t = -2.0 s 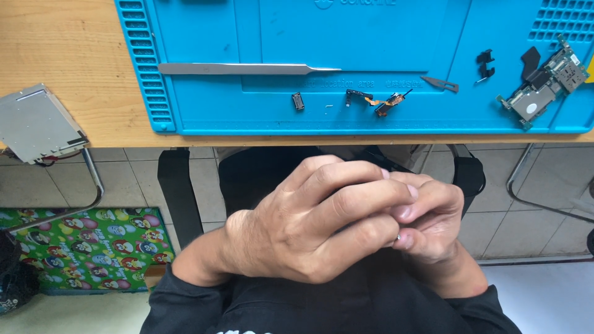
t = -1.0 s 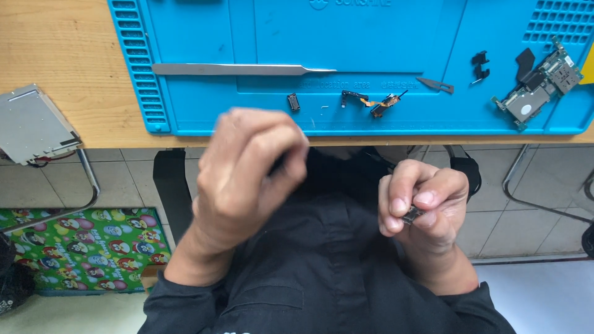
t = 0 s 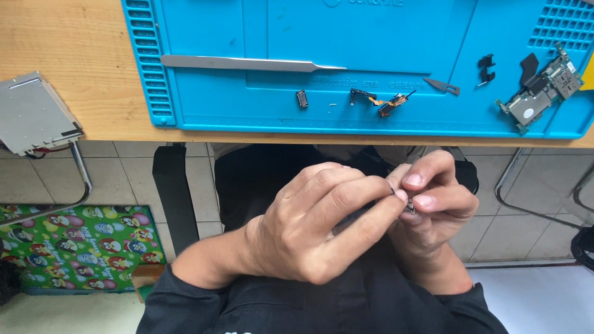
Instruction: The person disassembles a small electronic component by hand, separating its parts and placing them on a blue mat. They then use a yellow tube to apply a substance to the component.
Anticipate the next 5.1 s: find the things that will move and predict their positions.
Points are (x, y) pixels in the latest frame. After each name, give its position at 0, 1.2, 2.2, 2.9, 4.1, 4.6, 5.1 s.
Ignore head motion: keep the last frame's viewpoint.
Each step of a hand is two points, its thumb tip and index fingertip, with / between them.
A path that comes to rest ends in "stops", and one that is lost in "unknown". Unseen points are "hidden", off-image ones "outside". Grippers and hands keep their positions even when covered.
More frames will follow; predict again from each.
small rectangular earpiece speaker: (410, 205) (404, 214) (406, 213) (400, 210) (411, 160) (410, 167) (374, 157)
left hand: (389, 212)/(398, 195) (389, 215)/(390, 205) (389, 216)/(395, 201) (383, 211)/(383, 200) (247, 97)/(251, 80) (200, 75)/(207, 62) (191, 84)/(181, 59)
right hand: (401, 211)/(418, 205) (407, 222)/(413, 213) (394, 211)/(416, 213) (409, 223)/(410, 209) (424, 164)/(428, 151) (421, 169)/(424, 158) (375, 155)/(387, 148)

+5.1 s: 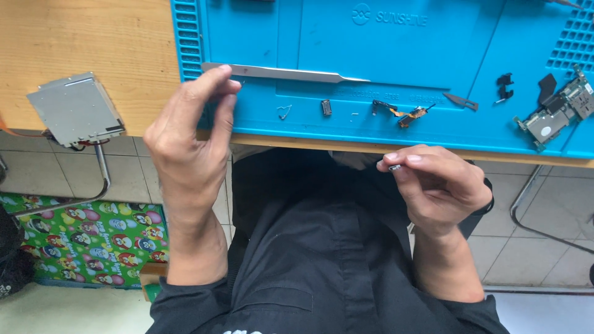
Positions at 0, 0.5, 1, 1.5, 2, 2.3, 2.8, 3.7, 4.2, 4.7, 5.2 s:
small rectangular earpiece speaker: (394, 167) (355, 142) (336, 127) (335, 132) (334, 136) (327, 126) (320, 125) (343, 137) (343, 137) (341, 146) (353, 181)
scalpel blade: (461, 101) (461, 101) (461, 101) (461, 101) (461, 101) (461, 101) (460, 105) (393, 126) (353, 139) (350, 143) (379, 193)
left hand: (232, 90)/(228, 69) (226, 112)/(230, 105) (229, 103)/(225, 98) (302, 159)/(318, 140) (331, 143)/(327, 134) (331, 132)/(320, 131) (318, 132)/(308, 120) (338, 128)/(341, 126) (336, 128)/(342, 127) (340, 136)/(336, 137) (355, 194)/(355, 168)
right hand: (396, 165)/(408, 158) (356, 137)/(358, 141) (335, 124)/(342, 124) (321, 142)/(320, 115) (508, 24)/outside (476, 93)/(499, 77) (474, 103)/(483, 104) (387, 143)/(384, 147) (368, 137)/(365, 140) (363, 140)/(361, 141) (396, 190)/(391, 188)

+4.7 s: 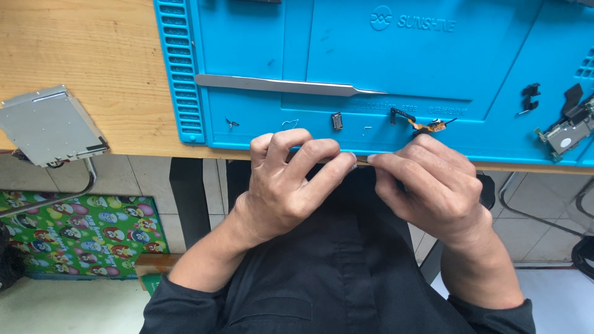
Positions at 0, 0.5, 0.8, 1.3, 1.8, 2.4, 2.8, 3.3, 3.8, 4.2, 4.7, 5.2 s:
small rectangular earpiece speaker: (354, 165) (371, 212) (381, 239) (383, 246) (383, 239) (382, 238) (382, 242) (383, 246) (390, 259) (403, 266) (388, 225) (411, 258)
scalpel blade: (364, 162) (397, 220) (396, 238) (397, 240) (397, 229) (396, 234) (397, 238) (394, 242) (399, 253) (430, 211) (467, 161) (503, 114)
left hand: (352, 154)/(348, 156) (373, 225)/(374, 199) (375, 245)/(380, 229) (378, 249)/(386, 234) (379, 243)/(390, 227) (376, 242)/(390, 227) (378, 246)/(391, 231) (376, 252)/(390, 233) (382, 266)/(394, 243) (395, 276)/(407, 250) (384, 236)/(390, 210) (403, 264)/(421, 245)
right hand: (377, 158)/(374, 159) (414, 216)/(408, 212) (410, 240)/(402, 230) (412, 238)/(401, 229) (415, 214)/(403, 218) (409, 221)/(402, 222) (408, 222)/(402, 227) (404, 228)/(400, 233) (421, 244)/(402, 243) (421, 252)/(415, 250) (510, 163)/(505, 170) (445, 239)/(435, 192)

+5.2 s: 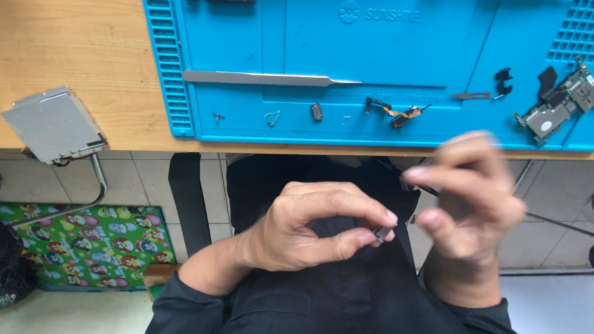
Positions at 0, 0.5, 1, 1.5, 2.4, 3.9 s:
small rectangular earpiece speaker: (382, 232) (386, 239) hidden hidden (392, 242) (406, 222)
left hand: (376, 238)/(391, 218) (371, 250)/(368, 214) (388, 245)/(393, 230) (378, 251)/(390, 231) (382, 245)/(375, 229) (219, 91)/(222, 89)
right hand: (421, 217)/(412, 174) (396, 251)/(378, 226) (392, 253)/(382, 229) (394, 246)/(385, 223) (381, 250)/(389, 229) (406, 232)/(406, 215)

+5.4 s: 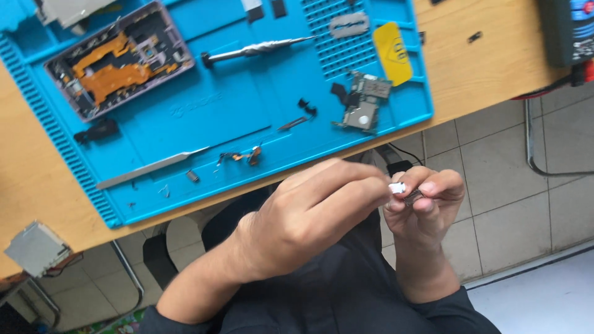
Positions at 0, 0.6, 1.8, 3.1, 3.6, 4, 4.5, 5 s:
small rectangular earpiece speaker: (413, 197) (317, 240) hidden hidden hidden hidden hidden hidden
small speaker with white film: (397, 188) (265, 238) (259, 252) hidden (277, 246) stops
left hand: (380, 200)/(387, 189) (261, 245)/(257, 239) (234, 263)/(238, 252) (255, 250)/(264, 245) (262, 249)/(261, 233) (262, 252)/(264, 237) (264, 254)/(260, 236) (263, 250)/(258, 235)
right hand: (419, 204)/(424, 194) (322, 245)/(322, 230) (280, 269)/(273, 255) (287, 242)/(292, 235) (293, 245)/(299, 227) (294, 256)/(298, 224) (292, 258)/(294, 240) (291, 256)/(290, 241)

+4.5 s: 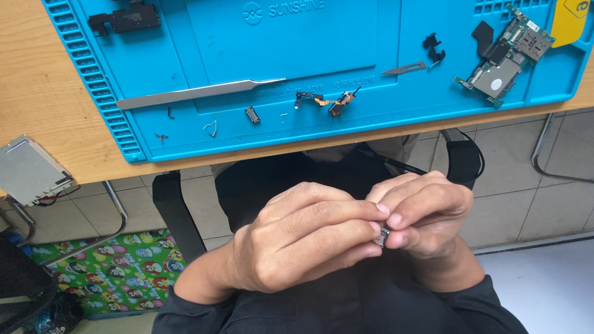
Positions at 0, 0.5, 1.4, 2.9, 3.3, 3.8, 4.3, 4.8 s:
small rectangular earpiece speaker: hidden hidden hidden hidden hidden hidden (397, 195) (389, 111)
small speaker with white film: (381, 237) (379, 237) (370, 246) (369, 249) (372, 253) (364, 229) (298, 202) hidden
left hand: (379, 245)/(379, 222) (378, 241)/(378, 221) (353, 248)/(359, 236) (361, 258)/(364, 239) (361, 259)/(365, 242) (352, 238)/(355, 224) (298, 203)/(288, 203) (291, 122)/(290, 131)
right hand: (387, 246)/(390, 224) (386, 243)/(384, 225) (364, 253)/(367, 231) (382, 255)/(370, 233) (374, 258)/(373, 239) (365, 230)/(371, 215) (399, 201)/(407, 184) (394, 114)/(400, 105)

